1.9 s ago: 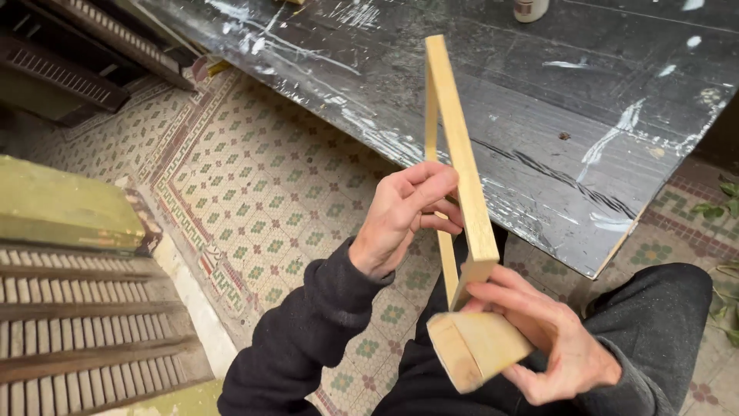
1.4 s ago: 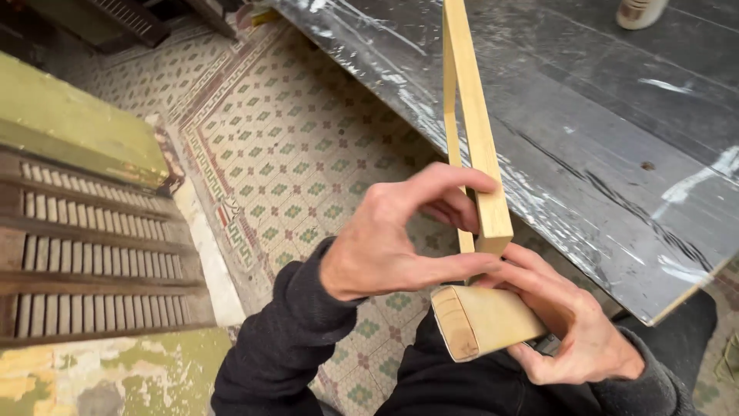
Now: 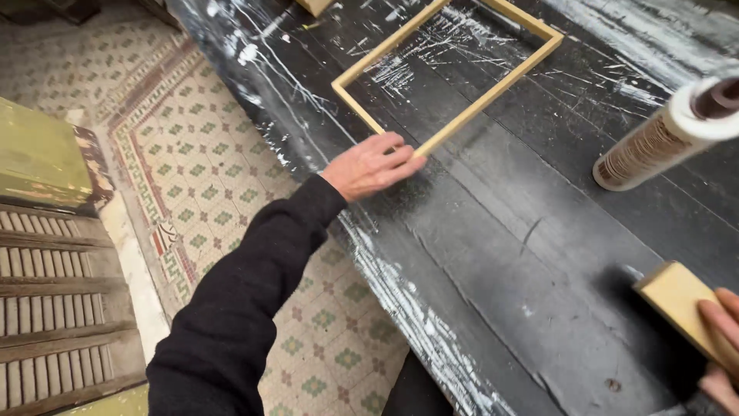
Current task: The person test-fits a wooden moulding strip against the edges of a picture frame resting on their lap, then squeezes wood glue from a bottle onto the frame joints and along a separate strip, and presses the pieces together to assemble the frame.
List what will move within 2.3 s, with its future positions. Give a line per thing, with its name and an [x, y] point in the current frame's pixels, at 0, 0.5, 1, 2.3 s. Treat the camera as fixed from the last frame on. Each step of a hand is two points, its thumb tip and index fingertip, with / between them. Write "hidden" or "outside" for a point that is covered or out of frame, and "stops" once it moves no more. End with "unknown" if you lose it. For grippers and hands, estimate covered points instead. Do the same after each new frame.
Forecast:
light wooden picture frame: hidden hidden outside [555, 251]
white glue bottle with brown nozzle: [664, 136] [664, 136] [664, 136] outside
left hand: [397, 172]/[423, 157] [394, 83]/[412, 57] outside [480, 281]/[502, 271]

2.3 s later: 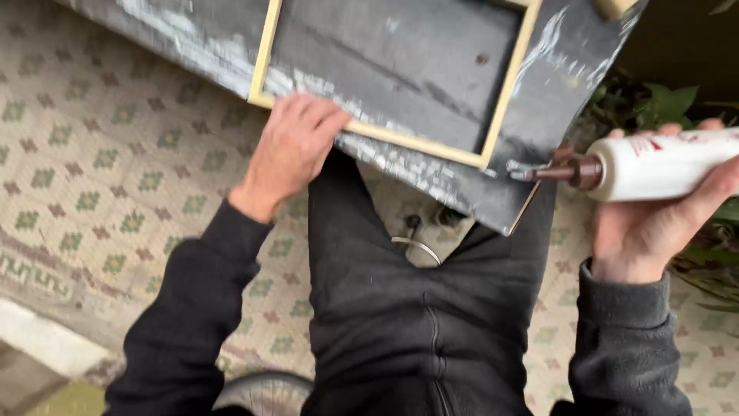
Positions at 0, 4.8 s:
light wooden picture frame: [390, 58] [372, 140]
left hand: [332, 136]/[348, 112] [464, 165]/[464, 157]

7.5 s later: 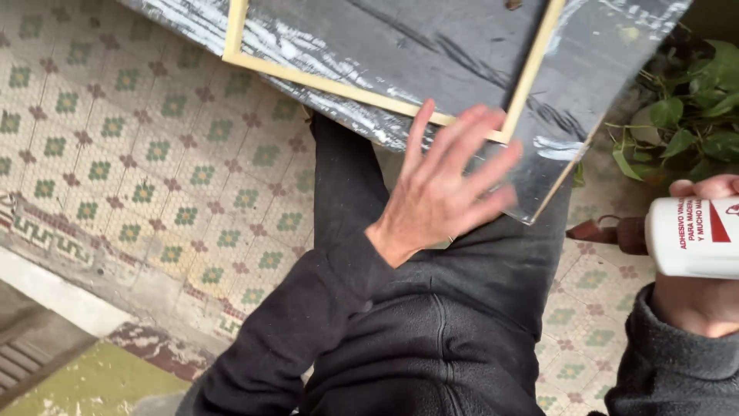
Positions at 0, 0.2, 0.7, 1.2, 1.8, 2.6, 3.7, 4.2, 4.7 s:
light wooden picture frame: [398, 29] [413, 24] [423, 48] [408, 68] [394, 80] [394, 80] [423, 32] [409, 44] [400, 64]
white glue bottle with brown nozzle: [698, 234] [725, 256] [685, 201] [599, 151] [570, 156] [563, 157] hidden hidden [607, 154]
left hand: [516, 219]/[528, 145] [524, 127]/[519, 48] [377, 141]/[382, 92] [506, 174]/[446, 110] [488, 172]/[429, 108] [462, 158]/[441, 117] [508, 107]/[499, 27] [361, 106]/[363, 47] [511, 168]/[455, 97]

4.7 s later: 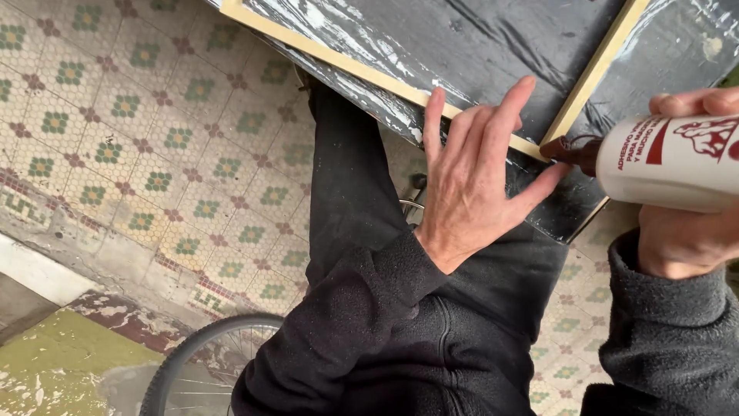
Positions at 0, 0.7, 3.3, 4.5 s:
light wooden picture frame: [450, 29] [447, 34] [479, 41] [472, 49]
white glue bottle with brown nozzle: [676, 162] [650, 155] [680, 179] [638, 197]
left hand: [560, 166]/[518, 80] [528, 162]/[517, 84] [520, 188]/[525, 121] [509, 180]/[511, 120]
right hand: outside/[712, 110] [716, 209]/[664, 115] outside [658, 255]/[674, 161]

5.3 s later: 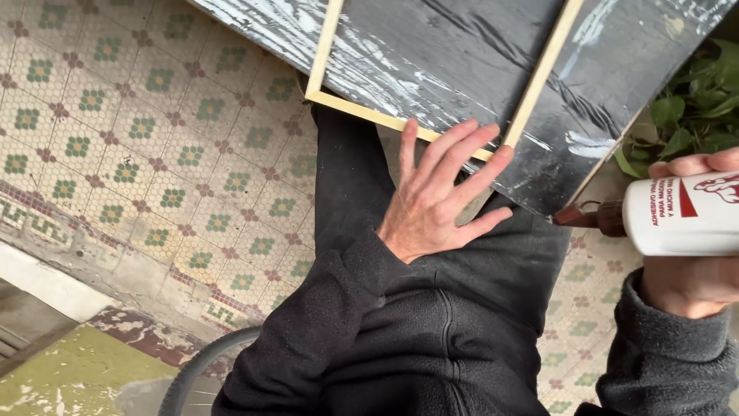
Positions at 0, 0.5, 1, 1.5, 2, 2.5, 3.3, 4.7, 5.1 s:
light wooden picture frame: [450, 32] [465, 28] outside outside outside outside outside [459, 280] [438, 324]
white glue bottle with brown nozzle: [687, 214] [710, 228] outside outside outside outside outside hidden hidden
left hand: [509, 214]/[511, 150] [458, 251]/[465, 184] [463, 193]/[473, 125] [454, 171]/[497, 114] [493, 217]/[505, 149] [466, 180]/[470, 102] [436, 361]/[385, 207] outside outside
right hand: outside/[691, 181] outside/[732, 179] outside/[695, 89] outside/[703, 86] outside/[703, 74] [735, 82]/[692, 78] [555, 158]/[529, 108] [410, 363]/[294, 399] [401, 402]/outside

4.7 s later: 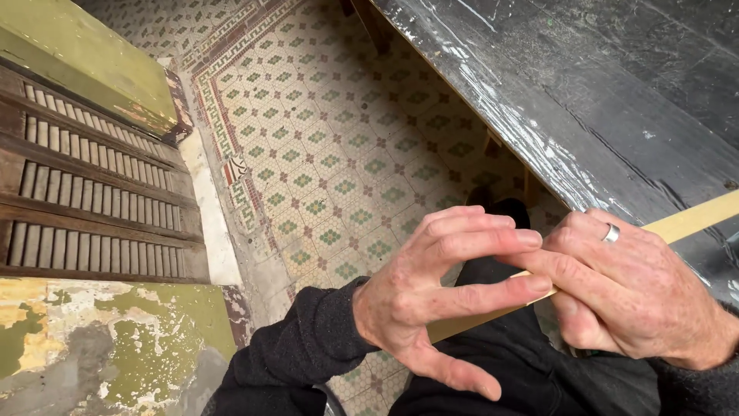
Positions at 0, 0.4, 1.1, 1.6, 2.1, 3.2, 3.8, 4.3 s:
light wooden picture frame: [612, 254] [599, 258] [564, 274] [517, 265] [483, 259] [490, 192] [446, 214] [440, 212]
left hand: [499, 393]/[533, 281] outside/[500, 307] [415, 270]/[431, 261] [391, 217]/[398, 207] [372, 263]/[376, 274] [570, 280]/[605, 275] [605, 305]/[621, 299] [605, 317]/[623, 311]
right hand: [565, 286]/[519, 250] [558, 292]/[512, 245] [569, 289]/[507, 256] [534, 283]/[465, 269] [507, 270]/[449, 255] outside outside outside

